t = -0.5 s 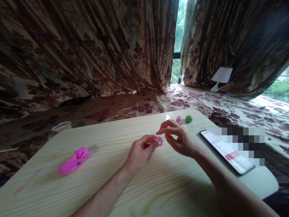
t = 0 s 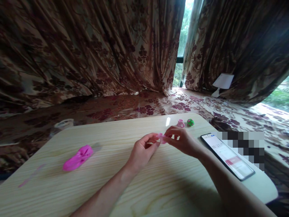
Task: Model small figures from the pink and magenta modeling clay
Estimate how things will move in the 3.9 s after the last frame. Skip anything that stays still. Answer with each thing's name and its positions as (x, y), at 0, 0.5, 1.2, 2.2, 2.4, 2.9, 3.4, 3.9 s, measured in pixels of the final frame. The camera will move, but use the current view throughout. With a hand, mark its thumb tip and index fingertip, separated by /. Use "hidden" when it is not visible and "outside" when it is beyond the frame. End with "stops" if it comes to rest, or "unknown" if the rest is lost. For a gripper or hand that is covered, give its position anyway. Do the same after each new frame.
small pink clay figure: (162, 139) (197, 126) (190, 125) (190, 127) stops
large magenta clay lump: (78, 159) (78, 159) (78, 159) (78, 159) (78, 159) (78, 159) (73, 156) (130, 152)
left hand: (159, 143)/(159, 136) (156, 145)/(159, 141) (158, 146)/(161, 144) (158, 146)/(161, 146) (158, 146)/(161, 146) (138, 133)/(142, 131) (85, 158)/(86, 148) (129, 146)/(137, 145)
right hand: (165, 139)/(165, 142) (196, 127)/(196, 128) (192, 125)/(193, 127) (193, 127)/(191, 126) (195, 127)/(192, 124) (169, 139)/(165, 132) (167, 147)/(164, 151) (134, 157)/(129, 142)

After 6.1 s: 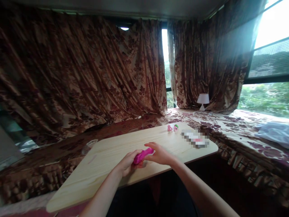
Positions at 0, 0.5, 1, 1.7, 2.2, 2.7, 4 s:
large magenta clay lump: (143, 156) (141, 156) (134, 162) (137, 151) (138, 154) (124, 152) (128, 155)
left hand: (142, 151)/(145, 155) (142, 159)/(144, 154) (139, 156)/(141, 164) (140, 155)/(141, 153) (141, 157)/(142, 157) (130, 153)/(127, 155) (129, 141)/(133, 148)
right hand: (145, 157)/(143, 148) (144, 152)/(144, 157) (142, 158)/(141, 158) (143, 148)/(140, 150) (144, 151)/(143, 154) (160, 140)/(160, 142) (153, 142)/(149, 146)

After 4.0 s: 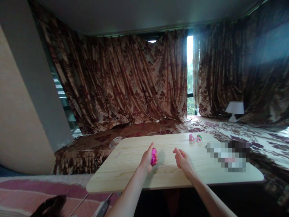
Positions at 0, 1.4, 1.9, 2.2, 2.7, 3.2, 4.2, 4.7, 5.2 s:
large magenta clay lump: (154, 157) hidden (159, 143) (158, 142) (156, 140) hidden hidden hidden (160, 140)
right hand: (177, 149)/(173, 152) (153, 136)/(152, 129) (153, 142)/(153, 142) (161, 136)/(159, 138) (156, 140)/(154, 131) (154, 137)/(153, 127) (156, 142)/(153, 132) (153, 143)/(150, 134) (157, 136)/(157, 128)

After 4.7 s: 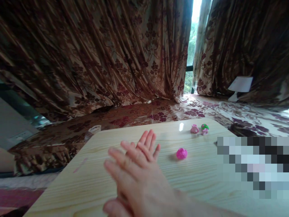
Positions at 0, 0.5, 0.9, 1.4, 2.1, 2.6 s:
large magenta clay lump: hidden (144, 161) (136, 168) (127, 178) (151, 150) (153, 158)
left hand: (128, 149)/(133, 133) (137, 147)/(147, 134) (140, 147)/(146, 134) (129, 148)/(139, 137) (143, 149)/(151, 138) (91, 157)/(92, 154)
right hand: (120, 188)/(114, 158) (135, 158)/(135, 134) (137, 160)/(136, 137) (129, 182)/(119, 163) (144, 157)/(140, 139) (153, 164)/(148, 150)

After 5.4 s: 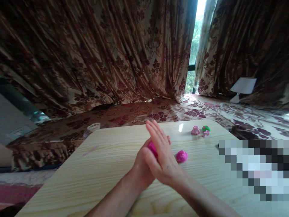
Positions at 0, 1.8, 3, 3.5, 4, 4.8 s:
large magenta clay lump: (153, 148) hidden hidden hidden (150, 143) (151, 137)
left hand: (152, 135)/(159, 128) (147, 140)/(155, 134) unknown
right hand: (146, 151)/(146, 126) (145, 153)/(143, 135) (142, 160)/(134, 142) (147, 156)/(138, 140) (149, 149)/(144, 133) (145, 152)/(142, 133)

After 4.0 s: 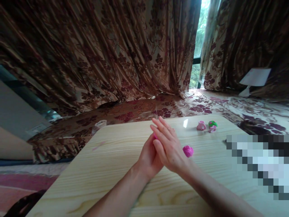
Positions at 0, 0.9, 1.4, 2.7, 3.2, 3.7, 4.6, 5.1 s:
large magenta clay lump: (155, 137) (156, 132) (156, 129) (156, 148) (155, 146) (155, 147) (157, 146) (161, 143)
right hand: (155, 143)/(149, 128) (151, 146)/(147, 128) (154, 144)/(151, 126) (158, 151)/(155, 140) (157, 150)/(155, 142) (158, 151)/(156, 142) (159, 143)/(157, 142) (162, 141)/(160, 139)

